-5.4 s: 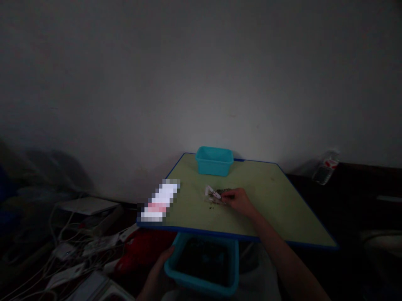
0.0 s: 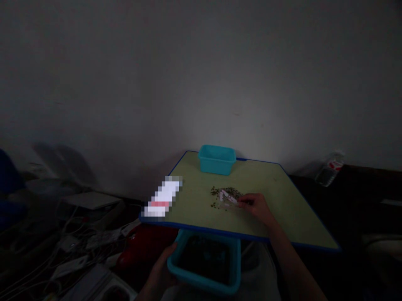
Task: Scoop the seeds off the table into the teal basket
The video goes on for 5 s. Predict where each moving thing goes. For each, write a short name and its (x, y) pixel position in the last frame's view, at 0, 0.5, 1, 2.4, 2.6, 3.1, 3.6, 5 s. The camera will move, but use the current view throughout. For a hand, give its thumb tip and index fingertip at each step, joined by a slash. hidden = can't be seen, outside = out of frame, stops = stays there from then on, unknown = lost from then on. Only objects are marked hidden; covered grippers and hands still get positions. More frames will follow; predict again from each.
small clear plastic scraper: (228, 198) (229, 198) (229, 198) (228, 197) (228, 198) (225, 198) (227, 196) (222, 216)
right hand: (239, 203)/(236, 202) (240, 203)/(237, 202) (239, 204)/(237, 203) (239, 202)/(236, 201) (239, 203)/(236, 201) (235, 203)/(232, 202) (236, 201)/(233, 200) (233, 222)/(229, 223)

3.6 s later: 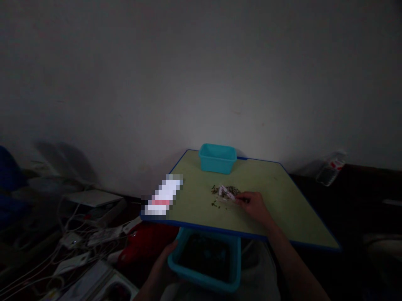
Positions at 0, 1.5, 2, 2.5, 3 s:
small clear plastic scraper: (227, 195) (222, 215) (221, 197) (210, 214) (227, 198)
right hand: (236, 200)/(233, 199) (233, 221)/(229, 222) (231, 205)/(227, 203) (222, 220)/(217, 221) (236, 208)/(231, 205)

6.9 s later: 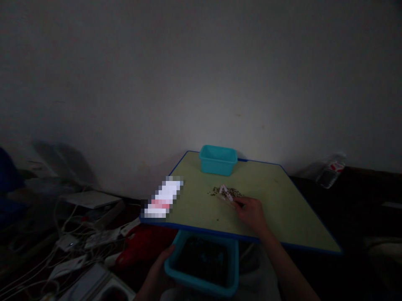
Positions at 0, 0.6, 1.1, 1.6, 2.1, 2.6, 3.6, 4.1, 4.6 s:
small clear plastic scraper: (226, 195) (224, 195) (226, 192) (227, 192) (225, 191) (221, 192) (212, 190) (214, 201) (231, 217)
pile of small dark seeds: (227, 192) (227, 192) (227, 192) (227, 192) (227, 192) (225, 192) (218, 193) (225, 195) (231, 195)
right hand: (236, 203)/(231, 201) (233, 203)/(228, 202) (235, 201)/(230, 200) (236, 202)/(231, 201) (234, 200)/(229, 199) (231, 200)/(226, 200) (222, 197)/(217, 196) (226, 208)/(220, 209) (243, 224)/(237, 224)

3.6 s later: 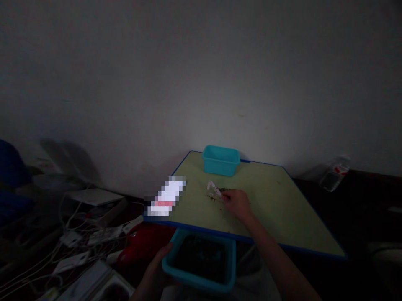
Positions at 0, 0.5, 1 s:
teal basket with dark contents: (201, 259) (203, 260) (210, 262)
small clear plastic scraper: (214, 191) (216, 201) (233, 218)
pile of small dark seeds: (220, 193) (228, 195) (234, 196)
right hand: (224, 197)/(220, 197) (229, 208)/(223, 209) (245, 225)/(239, 225)

